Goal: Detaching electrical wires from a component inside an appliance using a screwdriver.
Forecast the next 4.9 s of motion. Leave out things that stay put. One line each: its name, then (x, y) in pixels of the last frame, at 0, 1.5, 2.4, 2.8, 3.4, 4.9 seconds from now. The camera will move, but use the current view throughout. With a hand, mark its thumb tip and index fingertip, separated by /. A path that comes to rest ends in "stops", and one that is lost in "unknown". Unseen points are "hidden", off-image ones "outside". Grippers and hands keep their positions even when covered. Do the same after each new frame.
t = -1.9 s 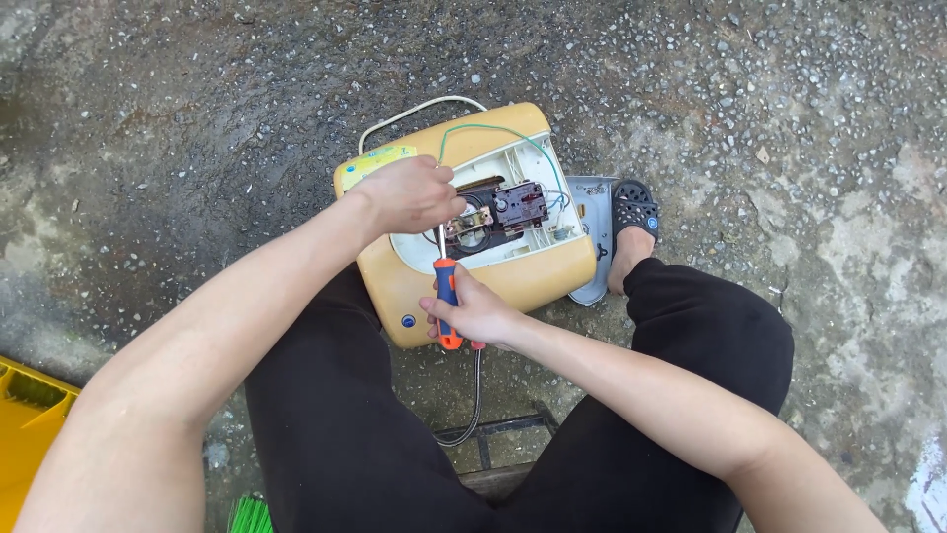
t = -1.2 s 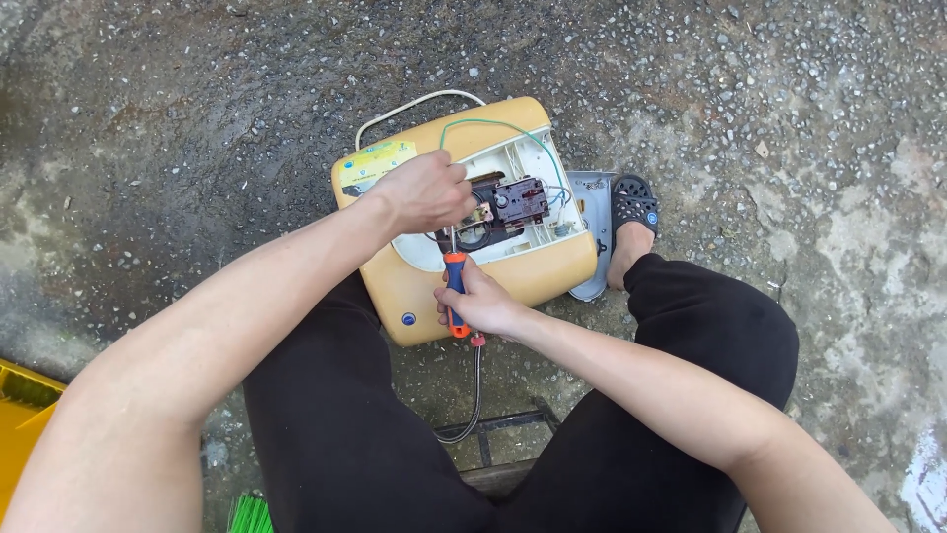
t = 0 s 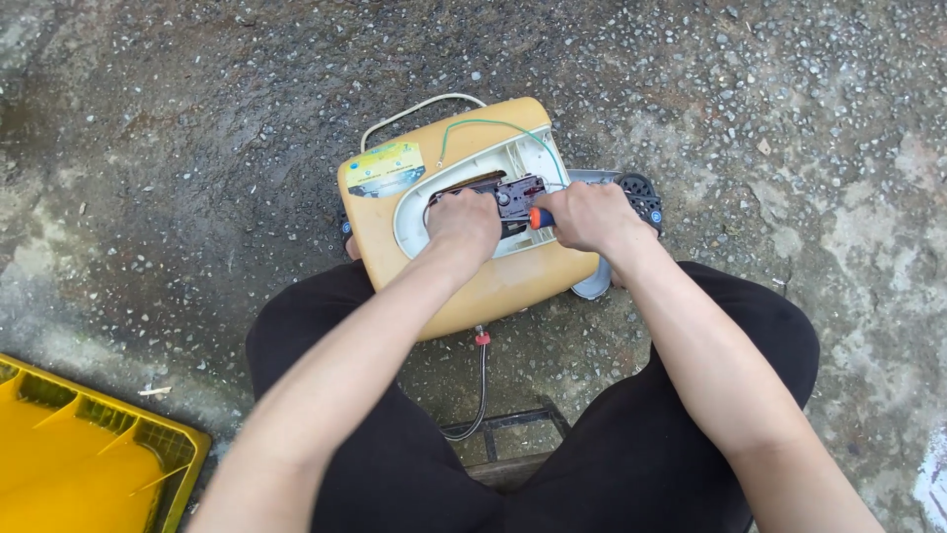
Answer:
blue and orange screwdriver: (545, 218) (466, 285) (511, 256) (535, 222) (471, 281) (526, 223)
left hand: (478, 209)/(477, 221) (468, 203)/(449, 211) (465, 206)/(456, 215) (476, 210)/(470, 225) (461, 195)/(444, 203) (474, 208)/(464, 214)
right hand: (558, 225)/(547, 217) (444, 301)/(462, 289) (510, 277)/(508, 258) (550, 232)/(545, 223) (457, 289)/(467, 280) (542, 231)/(522, 220)

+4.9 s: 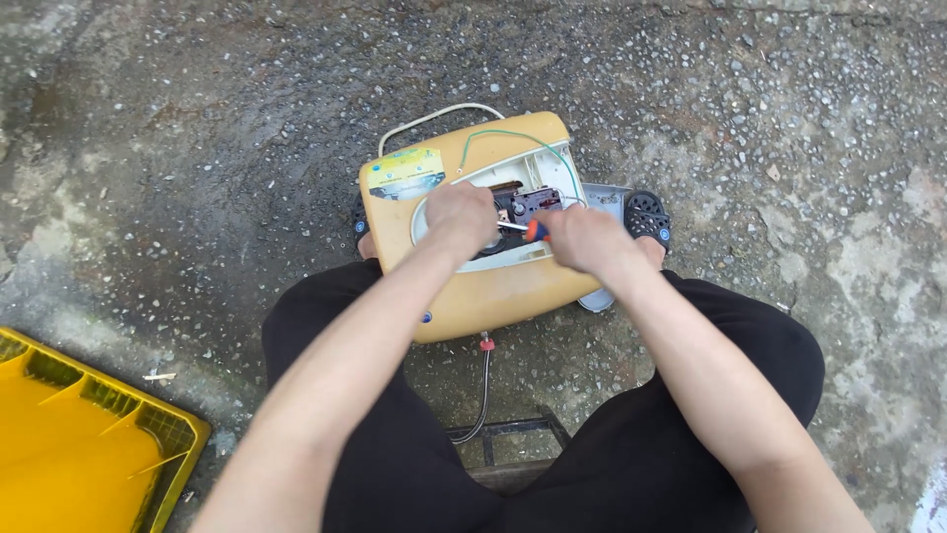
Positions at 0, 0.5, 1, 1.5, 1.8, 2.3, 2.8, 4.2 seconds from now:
blue and orange screwdriver: (539, 231) (526, 238) (508, 258) (524, 248) (531, 250) (506, 270) (516, 264) (513, 253)
left hand: (489, 213)/(479, 219) (479, 198)/(471, 205) (473, 202)/(464, 207) (456, 212)/(465, 217) (464, 211)/(469, 218) (466, 216)/(462, 220) (473, 215)/(470, 219) (459, 194)/(461, 206)
right hand: (555, 239)/(535, 227) (524, 257)/(531, 241) (490, 266)/(496, 258) (567, 175)/(590, 162) (561, 236)/(593, 234) (539, 242)/(556, 253) (567, 206)/(572, 213) outside

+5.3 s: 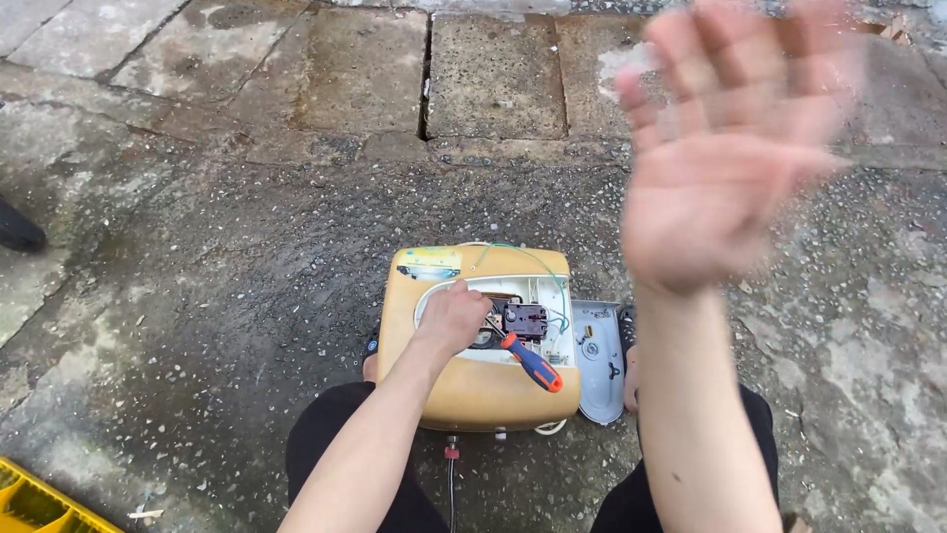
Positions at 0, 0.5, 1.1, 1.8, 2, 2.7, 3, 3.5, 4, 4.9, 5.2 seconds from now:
blue and orange screwdriver: (527, 358) (531, 358) (534, 348) (549, 333) (534, 334) (460, 360) (467, 366) (489, 365) (488, 370) (534, 322) (550, 313)
beige water heater: (478, 338) (478, 338) (484, 338) (497, 326) stops
left hand: (462, 316)/(477, 315) (480, 312)/(482, 316) (476, 311)/(491, 319) (481, 303)/(484, 309) (480, 304)/(483, 307) (494, 304)/(485, 307) (495, 303)/(481, 308) (508, 297)/(497, 304) (515, 300)/(503, 307) (502, 292)/(497, 295) (509, 296)/(506, 299)
right hand: (832, 175)/(798, 20) (526, 312)/(529, 304) (602, 382)/(581, 398) (517, 328)/(518, 285) (517, 335)/(514, 321) (458, 343)/(460, 333) (464, 344)/(464, 337) (482, 340)/(482, 338) (480, 339)/(482, 337) (524, 335)/(526, 327) (546, 318)/(548, 311)

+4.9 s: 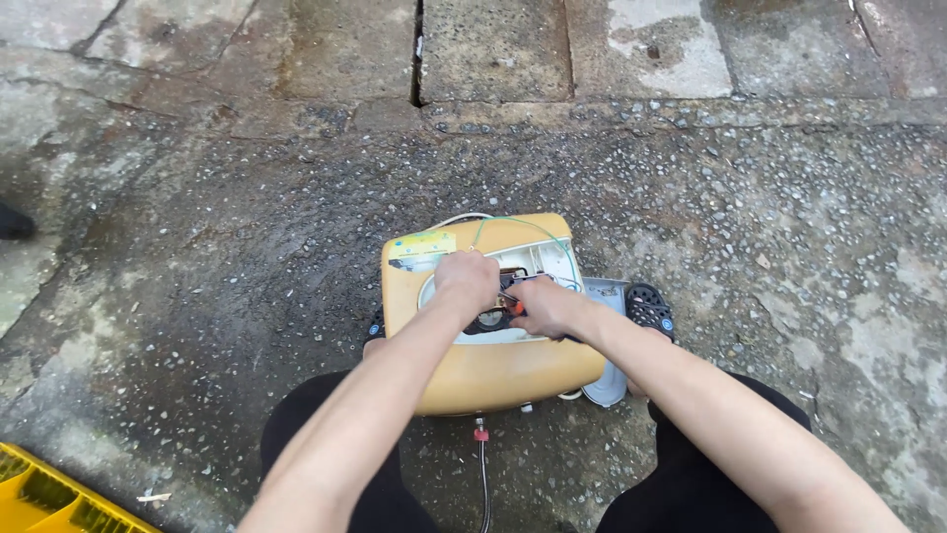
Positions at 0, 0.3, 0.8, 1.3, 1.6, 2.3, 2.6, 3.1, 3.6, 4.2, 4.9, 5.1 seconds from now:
blue and orange screwdriver: (524, 311) (542, 301) (470, 362) (465, 359) (462, 360) (466, 357) (466, 356) (488, 362) (463, 358) (482, 361) (465, 357) (461, 357)
left hand: (490, 279)/(485, 281) (498, 282)/(495, 285) (491, 282)/(475, 289) (492, 285)/(476, 291) (486, 286)/(468, 289) (486, 283)/(471, 287) (491, 283)/(480, 288) (480, 293)/(465, 300) (482, 284)/(464, 289) (472, 285)/(460, 289) (484, 283)/(470, 287) (474, 282)/(461, 286)
right hand: (513, 325)/(515, 317) (536, 309)/(539, 300) (454, 349)/(459, 337) (451, 344)/(458, 334) (447, 344)/(455, 336) (451, 345)/(457, 335) (451, 336)/(455, 329) (476, 354)/(476, 343) (448, 340)/(457, 332) (467, 343)/(465, 334) (453, 342)/(455, 334) (450, 339)/(451, 332)

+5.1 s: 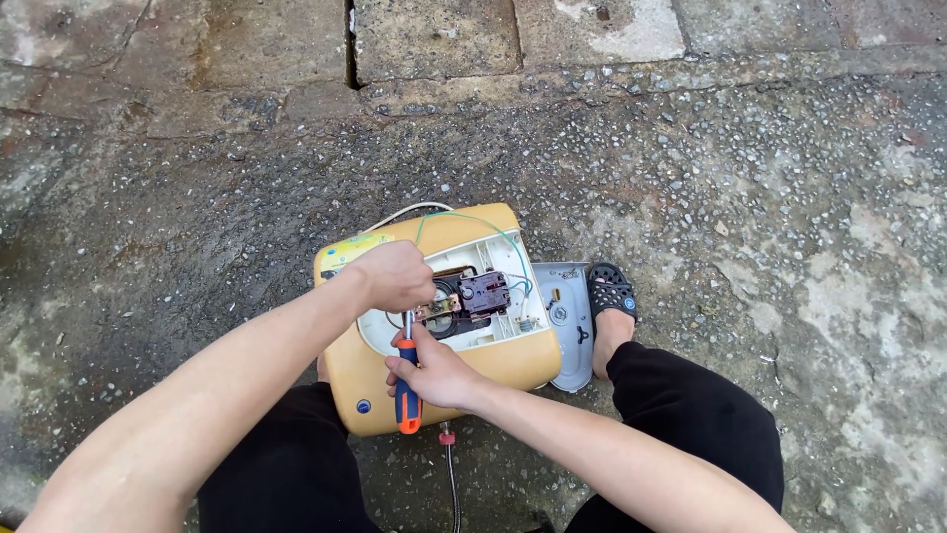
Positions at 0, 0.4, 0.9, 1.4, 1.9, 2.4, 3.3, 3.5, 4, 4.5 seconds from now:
blue and orange screwdriver: (407, 376) (449, 362) (475, 333) (446, 377) (411, 381) (453, 366) (421, 386) (422, 382) (427, 376) (408, 379)
left hand: (418, 290)/(404, 295) (417, 298)/(413, 301) (434, 292)/(429, 296) (431, 294)/(419, 304) (427, 297)/(411, 305) (421, 299)/(412, 303) (428, 300)/(414, 307) (437, 298)/(424, 302) (447, 288)/(436, 291) (438, 296)/(423, 299)
right hand: (388, 362)/(391, 352) (420, 357)/(421, 352) (455, 348)/(458, 327) (421, 367)/(421, 354) (392, 367)/(395, 357) (427, 364)/(426, 353) (403, 373)/(406, 359) (404, 368)/(408, 357) (406, 365)/(411, 355) (388, 365)/(395, 356)

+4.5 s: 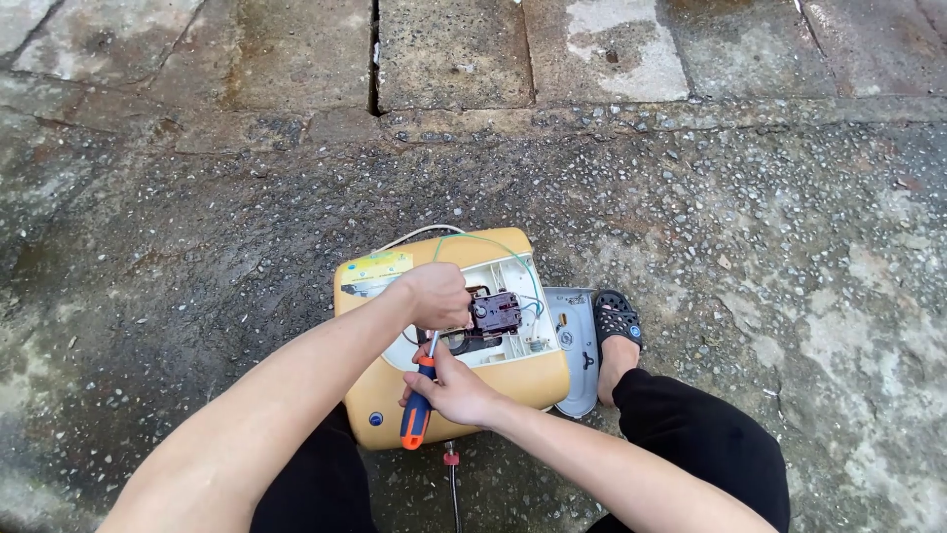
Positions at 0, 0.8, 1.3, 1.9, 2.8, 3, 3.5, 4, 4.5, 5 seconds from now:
blue and orange screwdriver: (420, 392) (493, 352) (409, 326) (377, 327) (425, 401) (424, 397) (429, 387) (437, 392) (415, 384) (421, 392)
left hand: (452, 313)/(437, 315) (449, 310)/(443, 320) (331, 309)/(317, 315) (302, 319)/(310, 340) (407, 318)/(400, 327) (415, 310)/(403, 324) (443, 302)/(430, 308) (447, 313)/(432, 313) (453, 307)/(439, 310) (440, 311)/(432, 317)
right hand: (403, 377)/(410, 369) (485, 357)/(481, 350) (459, 329)/(463, 334) (448, 313)/(447, 321) (412, 441)/(434, 411) (421, 424)/(436, 409) (419, 415)/(433, 403) (430, 418)/(444, 406) (404, 408)/(415, 395) (399, 408)/(418, 401)

